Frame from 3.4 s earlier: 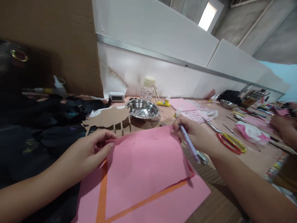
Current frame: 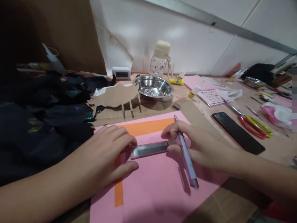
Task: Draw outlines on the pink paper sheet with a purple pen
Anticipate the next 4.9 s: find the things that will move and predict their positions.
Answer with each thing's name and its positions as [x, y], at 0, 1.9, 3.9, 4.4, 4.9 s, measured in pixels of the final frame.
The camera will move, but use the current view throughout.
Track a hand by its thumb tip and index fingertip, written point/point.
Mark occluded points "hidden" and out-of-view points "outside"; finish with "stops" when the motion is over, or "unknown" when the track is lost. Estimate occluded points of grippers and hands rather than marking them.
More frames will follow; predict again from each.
purple pen: [186, 152] hidden [189, 158] [193, 121] [257, 118]
flat clear case of dark blades: [149, 149] hidden [158, 156] [173, 109] [175, 112]

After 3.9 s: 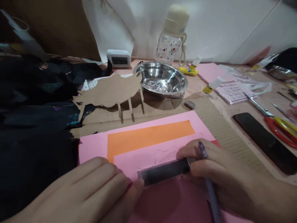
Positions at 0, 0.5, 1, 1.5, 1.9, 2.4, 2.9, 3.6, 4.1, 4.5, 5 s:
purple pen: [209, 183] [214, 127] hidden [179, 151] [179, 153] [179, 154] [177, 153] [177, 151] [175, 152] [175, 149] hidden
flat clear case of dark blades: [165, 172] [187, 109] [192, 117] stops
right hand: [192, 164]/[190, 182] [197, 117]/[206, 115] unknown

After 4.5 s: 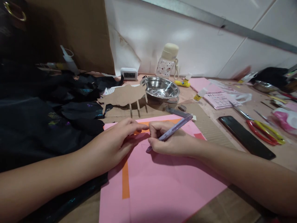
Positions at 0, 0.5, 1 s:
purple pen: [169, 133] [240, 103] [238, 126]
right hand: [149, 146]/[155, 142] [194, 103]/[208, 109] [200, 121]/[198, 126]

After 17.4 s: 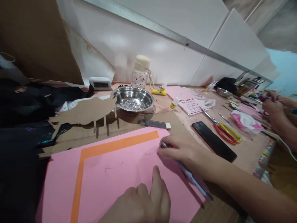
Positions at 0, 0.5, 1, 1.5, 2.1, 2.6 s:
purple pen: [187, 172] [190, 174] [190, 172] [191, 171] [201, 137] [192, 147]
small grey eraser: [158, 152] [159, 154] [159, 152] [160, 151] [157, 144] [169, 130]
left hand: [145, 192]/[155, 185] [150, 191]/[155, 184] [148, 192]/[155, 184] [151, 192]/[157, 183] unknown
right hand: [165, 156]/[160, 163] [166, 160]/[161, 167] [166, 159]/[160, 167] [167, 153]/[161, 160] [177, 127]/[166, 139] [163, 142]/[158, 151]

